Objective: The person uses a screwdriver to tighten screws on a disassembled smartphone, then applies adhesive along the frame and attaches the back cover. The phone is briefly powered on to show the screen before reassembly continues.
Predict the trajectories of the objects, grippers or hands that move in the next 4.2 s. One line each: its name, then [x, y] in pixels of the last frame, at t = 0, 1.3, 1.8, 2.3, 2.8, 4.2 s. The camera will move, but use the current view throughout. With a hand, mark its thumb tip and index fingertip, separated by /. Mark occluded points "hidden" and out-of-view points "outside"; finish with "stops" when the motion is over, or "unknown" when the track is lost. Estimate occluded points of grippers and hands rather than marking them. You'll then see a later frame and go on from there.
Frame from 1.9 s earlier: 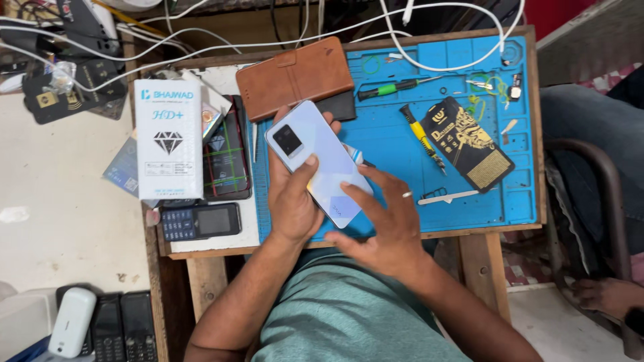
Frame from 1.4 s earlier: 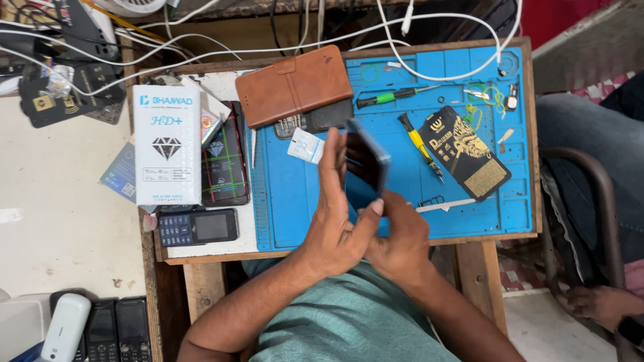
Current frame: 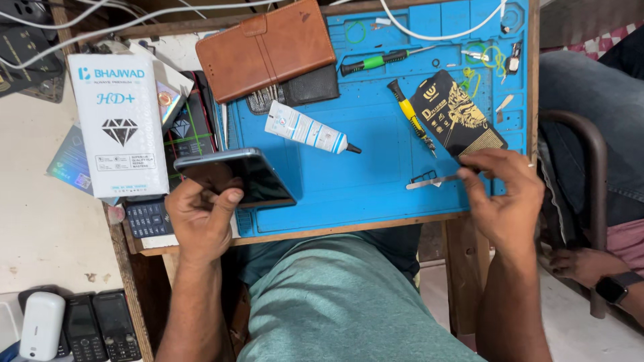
light blue smartphone: [236, 178] [329, 188] [349, 180] [346, 172] [349, 162] [355, 169]
flat metal tweezers: [439, 181] [472, 146] stops
black SIM tray: [423, 177] [423, 184] [354, 186] [356, 168] [358, 156] [363, 154]
left hand: [239, 190]/[230, 182] [321, 191]/[326, 164] [350, 191]/[348, 180] [342, 171]/[340, 166] [345, 158]/[345, 153] [352, 160]/[353, 161]
right hand: [460, 169]/[466, 154] [431, 181]/[432, 174] [368, 189]/[372, 181] [441, 183]/[445, 174] [435, 169]/[447, 172] [400, 160]/[400, 151]

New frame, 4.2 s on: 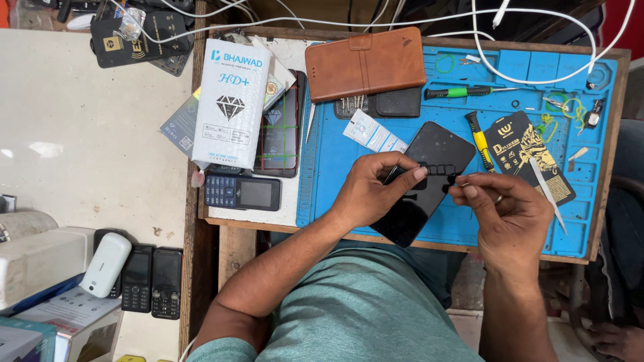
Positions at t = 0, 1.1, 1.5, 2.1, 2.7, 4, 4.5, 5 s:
light blue smartphone: [423, 184] [430, 186] [434, 183] [441, 191] [451, 189] [442, 183] [440, 184] [416, 171]
black SIM tray: [440, 170] [441, 178] [444, 186] [466, 188] [499, 187] hidden hidden hidden
left hand: [423, 175]/[422, 176] [432, 187]/[428, 182] [432, 189]/[433, 182] [441, 202]/[445, 190] [439, 197]/[449, 176] [444, 196]/[453, 168] [443, 196]/[451, 169] [407, 177]/[405, 152]
right hand: [469, 185]/[471, 177] [454, 183]/[461, 171] [452, 192]/[461, 179] [495, 191]/[494, 180] [503, 192]/[532, 179] [472, 181]/[474, 177] [470, 184]/[484, 180] [577, 136]/[581, 130]

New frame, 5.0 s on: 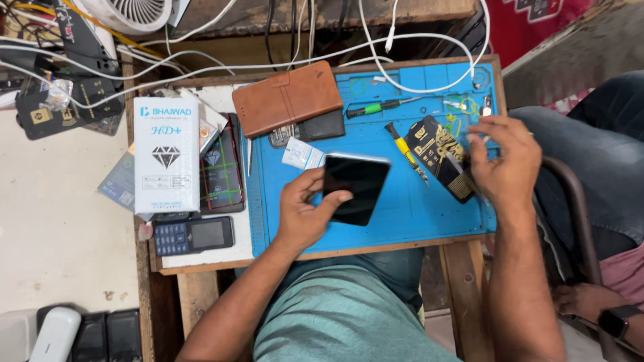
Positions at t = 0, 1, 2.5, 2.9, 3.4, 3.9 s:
light blue smartphone: [353, 188] [326, 188] [319, 192] [323, 190] [337, 192] [335, 194]
yellow rubber bands: [469, 107] [469, 107] [486, 112] [502, 135] [535, 148] [575, 163]
left hand: [347, 194]/[340, 173] [324, 191]/[318, 178] [316, 192]/[311, 179] [320, 193]/[315, 179] [331, 201]/[327, 185] [329, 196]/[325, 180]
right hand: [470, 133]/[471, 128] [481, 115]/[484, 107] [484, 115]/[485, 112] [522, 123]/[498, 116] [467, 138]/[468, 134] [562, 126]/[542, 145]

